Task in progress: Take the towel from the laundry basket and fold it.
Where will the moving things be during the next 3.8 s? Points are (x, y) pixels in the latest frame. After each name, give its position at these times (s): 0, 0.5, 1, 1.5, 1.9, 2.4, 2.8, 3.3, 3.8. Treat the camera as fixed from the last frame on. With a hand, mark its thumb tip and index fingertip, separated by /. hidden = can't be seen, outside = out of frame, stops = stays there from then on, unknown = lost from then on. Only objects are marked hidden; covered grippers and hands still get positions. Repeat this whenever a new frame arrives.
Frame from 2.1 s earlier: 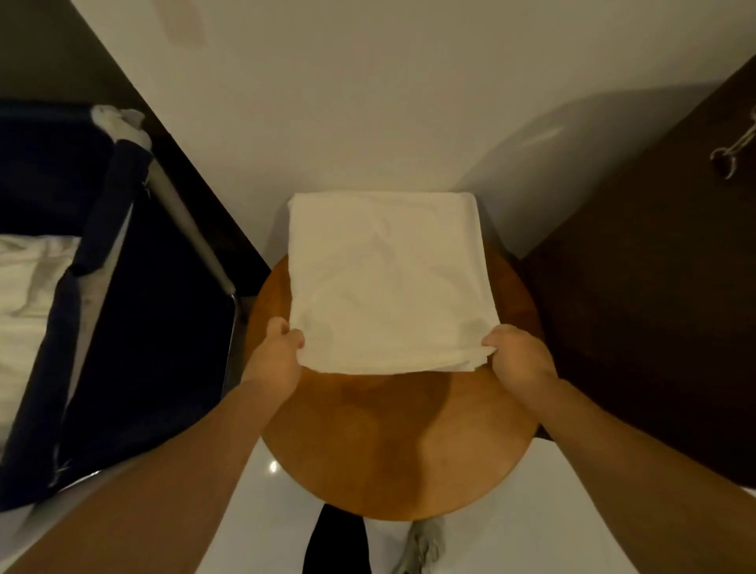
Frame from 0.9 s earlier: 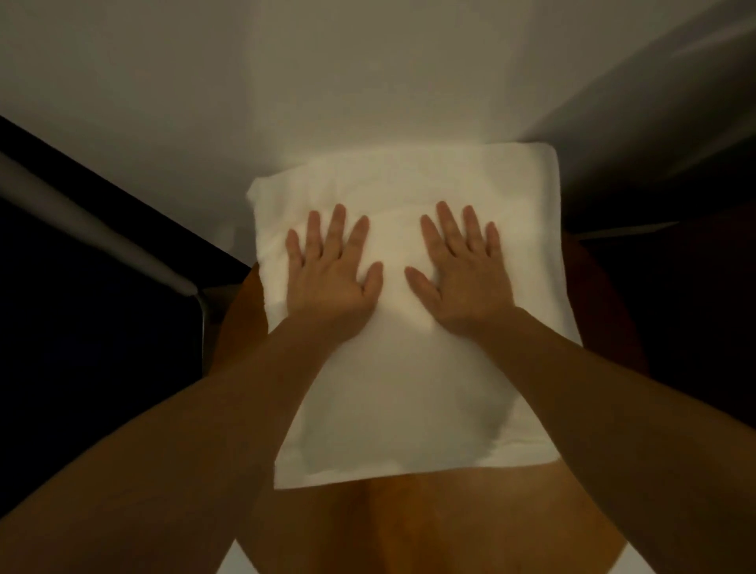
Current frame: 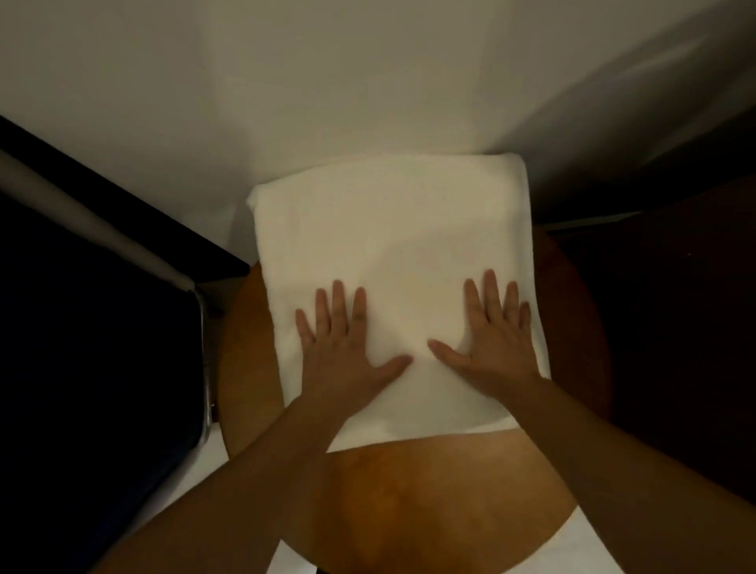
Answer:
left hand: (408, 352)/(357, 285) (363, 390)/(341, 346) outside unknown
right hand: (431, 343)/(471, 278) (478, 364)/(482, 337) outside unknown

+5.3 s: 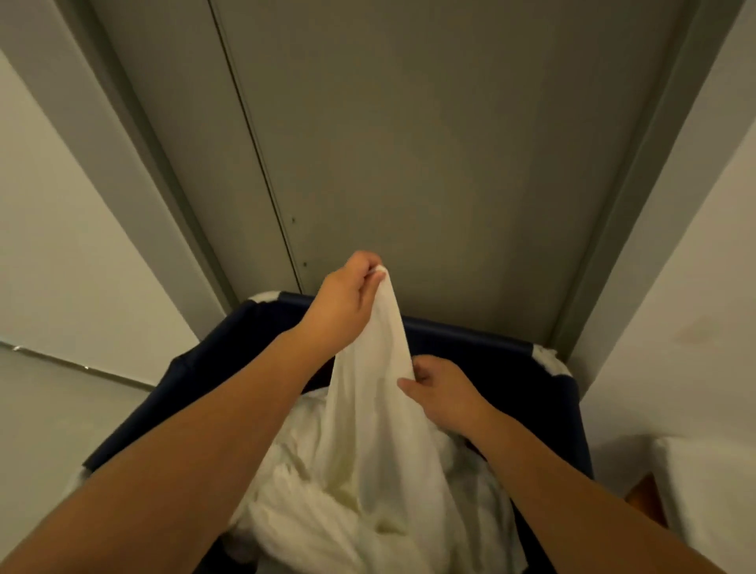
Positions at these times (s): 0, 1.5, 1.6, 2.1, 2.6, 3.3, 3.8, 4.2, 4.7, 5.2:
large white towel: (378, 432) (338, 323) (333, 325) (379, 281) (377, 255) (441, 261) (482, 263) (423, 307) (411, 307) (405, 319)
left hand: (378, 268)/(379, 272) (330, 57)/(322, 62) (326, 50)/(318, 55) (361, 186)/(366, 178) (334, 8)/(343, 26) (392, 242)/(398, 233) (389, 265)/(388, 283) (391, 56)/(393, 83) (371, 196)/(358, 213) (265, 169)/(263, 177)
right hand: (397, 378)/(403, 387) (331, 134)/(346, 137) (332, 128)/(348, 137) outside/(382, 6) (366, 17)/outside outside outside (431, 115)/(463, 118) (435, 30)/(439, 60) (572, 7)/(573, 45)

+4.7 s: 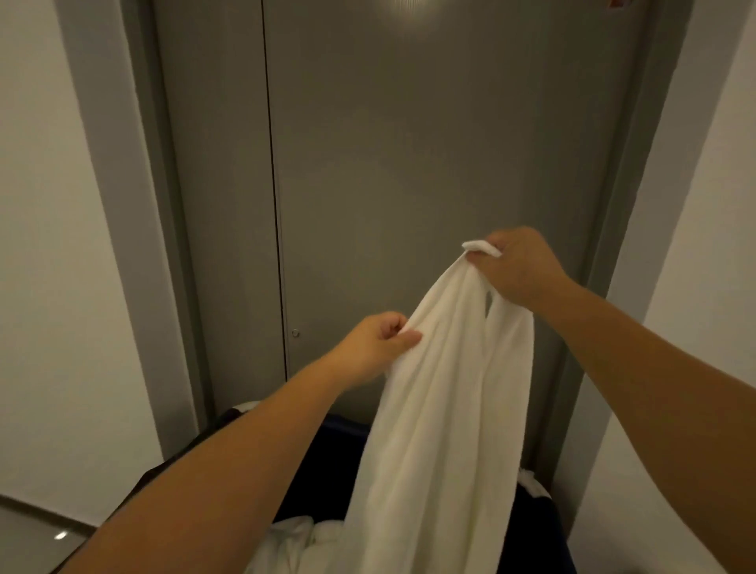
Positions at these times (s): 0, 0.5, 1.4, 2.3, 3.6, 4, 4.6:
large white towel: (443, 420) (436, 431) (487, 418) (410, 460) (418, 472) (400, 465) (431, 446)
left hand: (420, 333)/(409, 344) (339, 306)/(339, 312) (435, 409)/(434, 409) (415, 304)/(419, 316) (382, 312)/(386, 322) (407, 319)/(411, 326) (327, 394)/(312, 396)
right hand: (471, 246)/(469, 258) (543, 243)/(544, 258) (511, 208)/(515, 222) (414, 330)/(420, 332) (461, 323)/(470, 315) (413, 340)/(428, 357) (487, 280)/(492, 294)

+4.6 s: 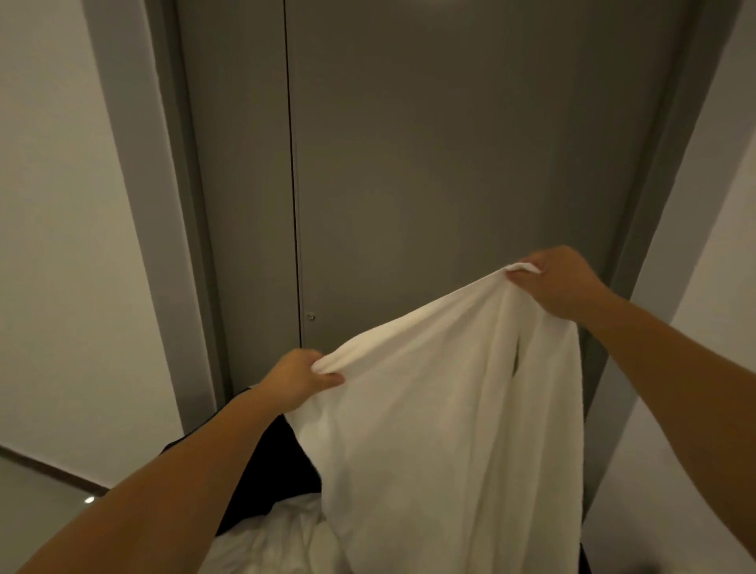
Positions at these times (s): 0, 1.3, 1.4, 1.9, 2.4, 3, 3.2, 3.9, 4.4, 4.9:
large white towel: (449, 432) (429, 464) (431, 462) (436, 453) (440, 455) (449, 443) (451, 449) (430, 397) (415, 336) (398, 331)
left hand: (345, 377)/(330, 378) (422, 334)/(429, 333) (423, 334)/(433, 328) (452, 328)/(450, 333) (454, 325)/(443, 339) (464, 313)/(461, 296) (464, 316)/(468, 313) (446, 211)/(446, 215) (441, 145)/(442, 149) (407, 122)/(412, 129)
right hand: (513, 266)/(517, 281) (449, 313)/(446, 312) (451, 310)/(455, 305) (462, 316)/(471, 308) (463, 330)/(463, 325) (466, 320)/(463, 324) (463, 319)/(462, 320) (434, 339)/(441, 337) (440, 322)/(438, 331) (419, 364)/(424, 372)

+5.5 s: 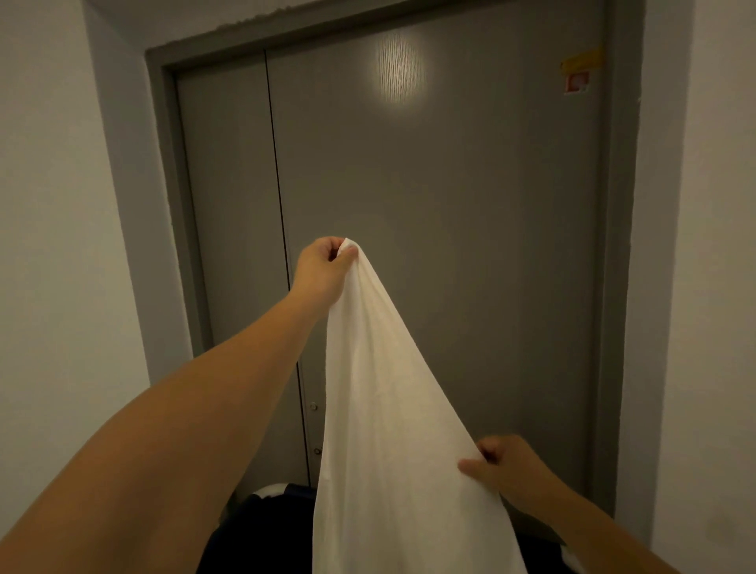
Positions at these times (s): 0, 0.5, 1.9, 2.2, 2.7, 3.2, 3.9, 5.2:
large white towel: (399, 438) (429, 465) (470, 558) (437, 529) (428, 493) (404, 491) (396, 478) outside
left hand: (347, 245)/(352, 249) (299, 277)/(305, 285) (462, 395)/(457, 391) (433, 349)/(430, 345) (392, 322)/(389, 318) (367, 319)/(362, 315) (348, 314)/(343, 309) (312, 431)/(296, 441)
right hand: (457, 462)/(465, 471) (504, 398)/(507, 400) (479, 453)/(489, 458) (489, 489)/(501, 494) (506, 509)/(515, 509) (536, 512)/(550, 518) (527, 515)/(538, 517) (542, 498)/(555, 515)

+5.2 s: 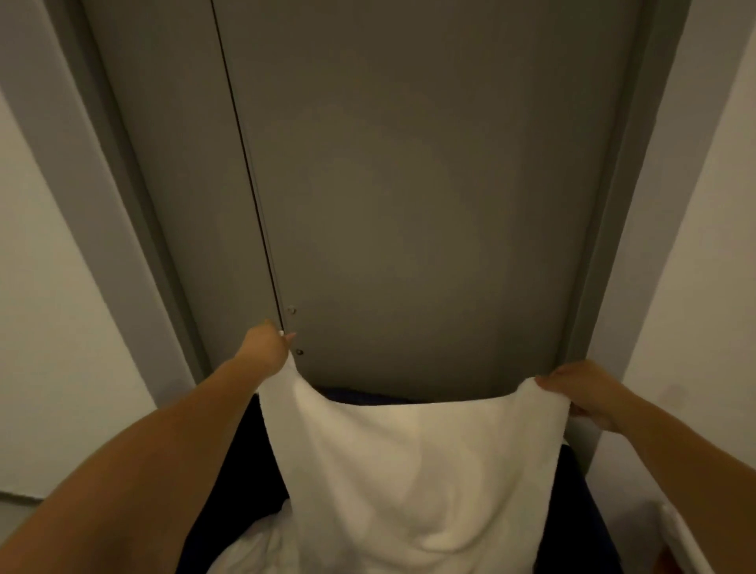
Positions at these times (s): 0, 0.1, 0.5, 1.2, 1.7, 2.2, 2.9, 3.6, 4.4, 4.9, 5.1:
large white towel: (419, 485) (418, 496) (433, 476) (465, 488) (470, 489) (492, 425) (488, 422) (391, 406) (470, 335) (583, 293) (749, 293)
left hand: (294, 333)/(277, 344) (306, 332)/(292, 349) (416, 343)/(402, 341) (460, 355)/(459, 353) (461, 347)/(456, 341) (463, 496)/(460, 428) (358, 381)/(349, 395) (281, 245)/(270, 251) (279, 148)/(274, 144) outside outside
right hand: (533, 383)/(543, 397) (523, 382)/(535, 398) (447, 340)/(454, 352) (443, 384)/(467, 382) (477, 349)/(474, 365) (504, 234)/(499, 246) (544, 244)/(534, 246) (543, 253)/(529, 244) (593, 137)/(592, 109) outside outside

